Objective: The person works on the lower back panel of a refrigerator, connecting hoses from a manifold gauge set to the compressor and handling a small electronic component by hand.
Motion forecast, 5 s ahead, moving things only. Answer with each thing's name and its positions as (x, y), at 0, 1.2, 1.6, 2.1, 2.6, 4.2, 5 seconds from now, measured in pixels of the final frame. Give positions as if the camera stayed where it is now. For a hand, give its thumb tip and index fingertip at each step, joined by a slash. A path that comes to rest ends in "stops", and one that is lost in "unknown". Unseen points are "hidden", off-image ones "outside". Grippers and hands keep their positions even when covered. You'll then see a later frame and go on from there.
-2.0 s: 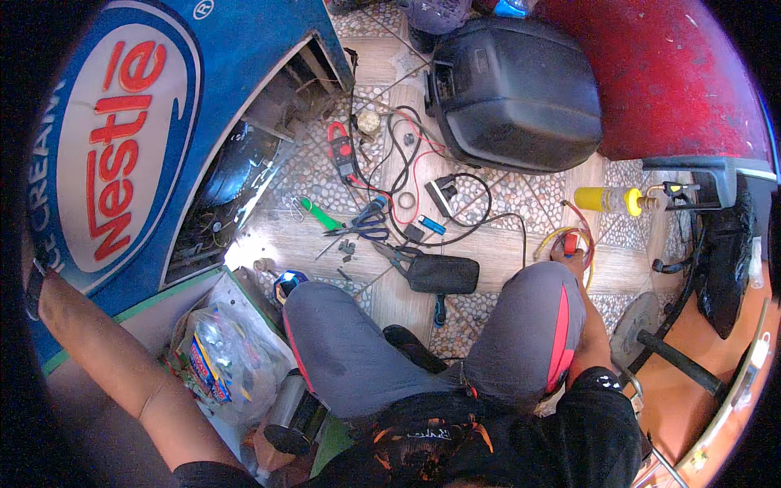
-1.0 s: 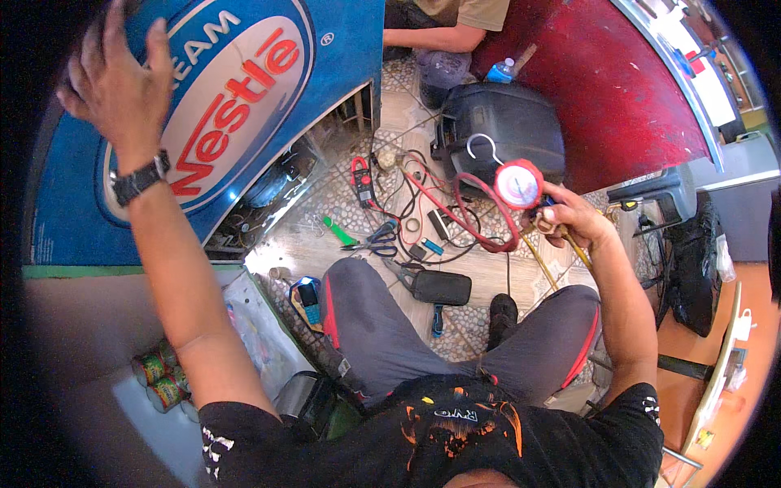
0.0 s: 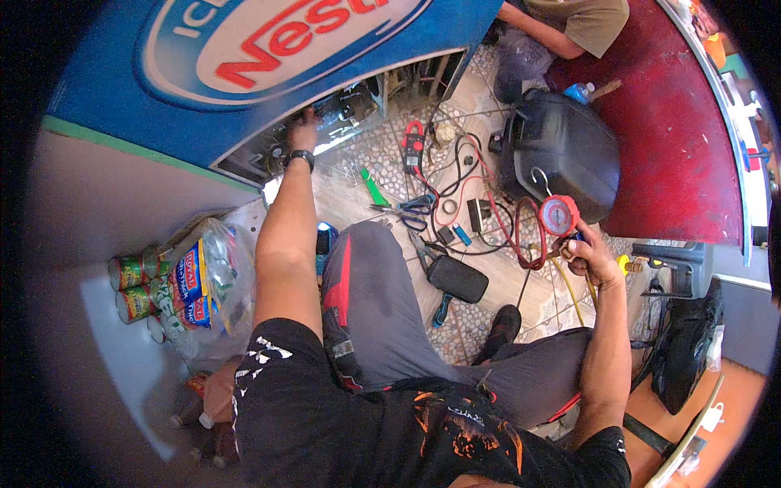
manifold gauge with red dial: (560, 218) (544, 146) (540, 159) (502, 175) (518, 146) (460, 157) (451, 153)
red gauge hose: (525, 244) (497, 211) (506, 216) (479, 242) (446, 205) (491, 242) (489, 241)
yellow gauge hose: (591, 290) (583, 255) (591, 254) (571, 238) (578, 233) (605, 197) (593, 181)
left hand: (312, 106)/(315, 121) (457, 161)/(472, 162) (492, 168)/(490, 147) (462, 204)/(465, 198) (376, 146)/(374, 140) (485, 176)/(491, 184) (479, 170)/(484, 177)
right hand: (572, 244)/(564, 218) (575, 165)/(546, 160) (556, 169)/(545, 176) (520, 177)/(512, 191) (535, 150)/(525, 166) (501, 164)/(516, 165) (491, 156)/(505, 158)

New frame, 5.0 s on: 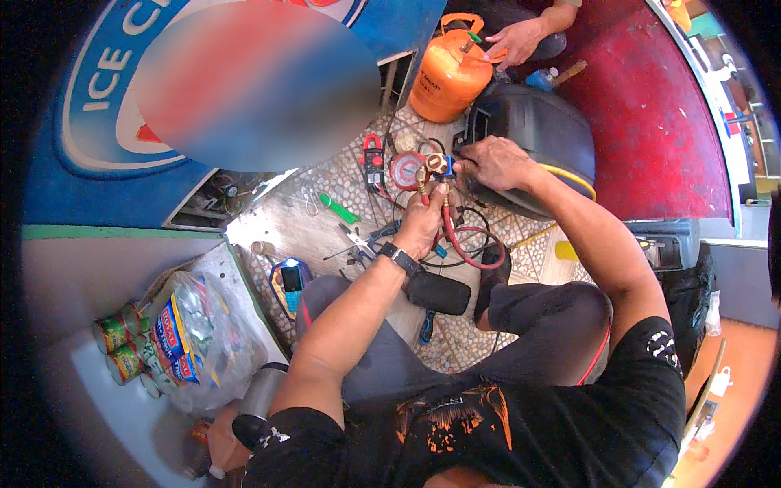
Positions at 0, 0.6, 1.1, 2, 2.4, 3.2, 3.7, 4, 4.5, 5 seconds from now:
manifold gauge with red dial: (415, 170) (413, 177) (408, 186) (412, 180) (447, 191) (449, 193) (443, 193) (442, 184) stops
red gauge hose: (467, 256) (468, 246) (479, 215) (445, 241) (364, 234) (363, 218) (361, 217) (372, 222) (376, 203) (346, 217)
yellow gauge hose: (571, 178) (558, 86) (484, 14) (400, 45) (396, 30) (415, 73) (416, 73) (415, 82) stops
left hand: (446, 184)/(453, 191) (439, 185)/(447, 190) (432, 181)/(443, 184) (432, 177)/(439, 176) (306, 177)/(303, 172) (290, 161)/(285, 148) (288, 160)/(286, 148) (313, 153)/(306, 144) (334, 150)/(337, 145) (322, 133)/(327, 134)
right hand: (458, 167)/(474, 166) (570, 94)/(572, 82) outside (410, 173)/(418, 155) (433, 171)/(434, 157) (431, 174)/(440, 168) (426, 170)/(436, 166) (345, 145)/(357, 144) (341, 133)/(343, 137) (328, 134)/(324, 139)

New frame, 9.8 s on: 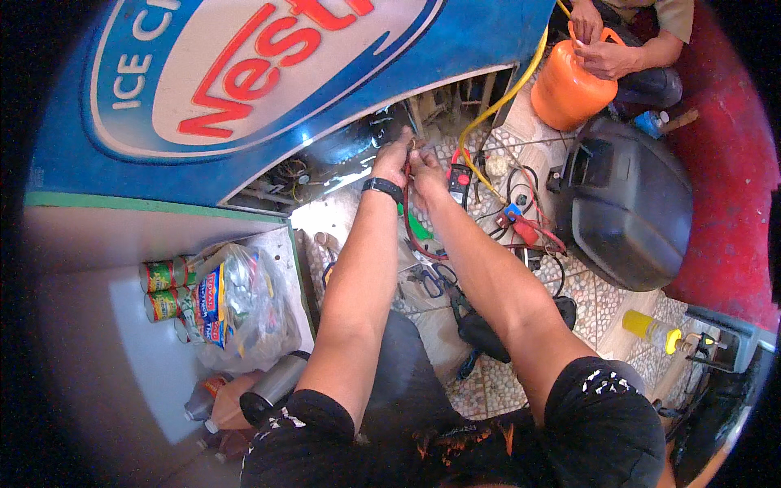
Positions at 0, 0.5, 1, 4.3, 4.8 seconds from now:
black power plug with cord: (521, 199) (521, 199) (521, 199) (529, 186) (596, 161)
right hand: (411, 150)/(407, 152) (415, 146)/(410, 145) (412, 149)/(409, 148) (524, 190)/(523, 183) (587, 167)/(588, 147)

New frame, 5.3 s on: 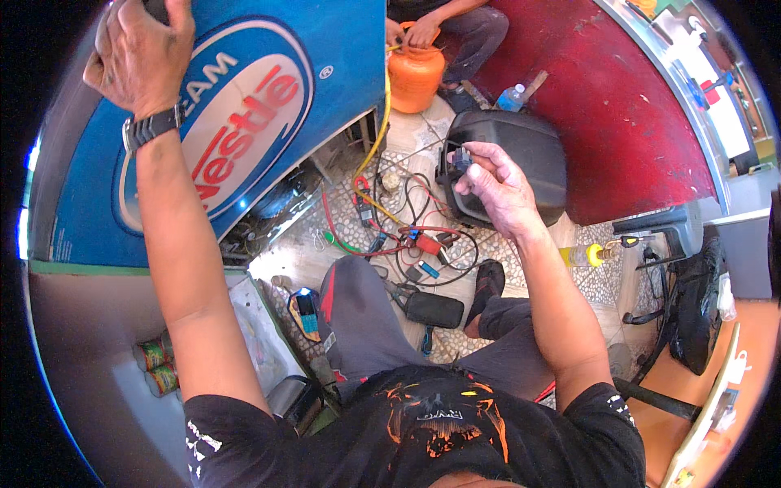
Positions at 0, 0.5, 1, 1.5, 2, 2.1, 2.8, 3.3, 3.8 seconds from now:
black power plug with cord: (460, 160) (490, 149) (506, 151) stops
right hand: (472, 169)/(465, 149) (505, 155)/(489, 145) (522, 156)/(497, 147) (523, 152)/(494, 144) (522, 152)/(496, 146) (522, 151)/(496, 147) (521, 152)/(504, 151) (518, 156)/(509, 156) (517, 159)/(504, 151)

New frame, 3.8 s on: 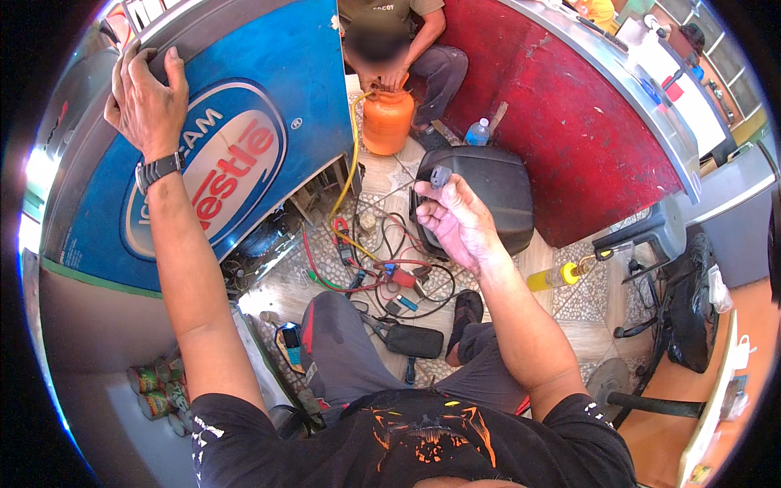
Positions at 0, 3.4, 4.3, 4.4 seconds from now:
black power plug with cord: (441, 177) (358, 235) hidden hidden
small whitish jar: (367, 221) (367, 221) (372, 246) (375, 247)
left hand: (173, 50)/(148, 48) (223, 98)/(202, 89) (356, 237)/(372, 238) (363, 241)/(374, 239)
right hand: (453, 187)/(442, 181) (373, 227)/(377, 207) (416, 225)/(418, 221) (419, 223)/(421, 223)

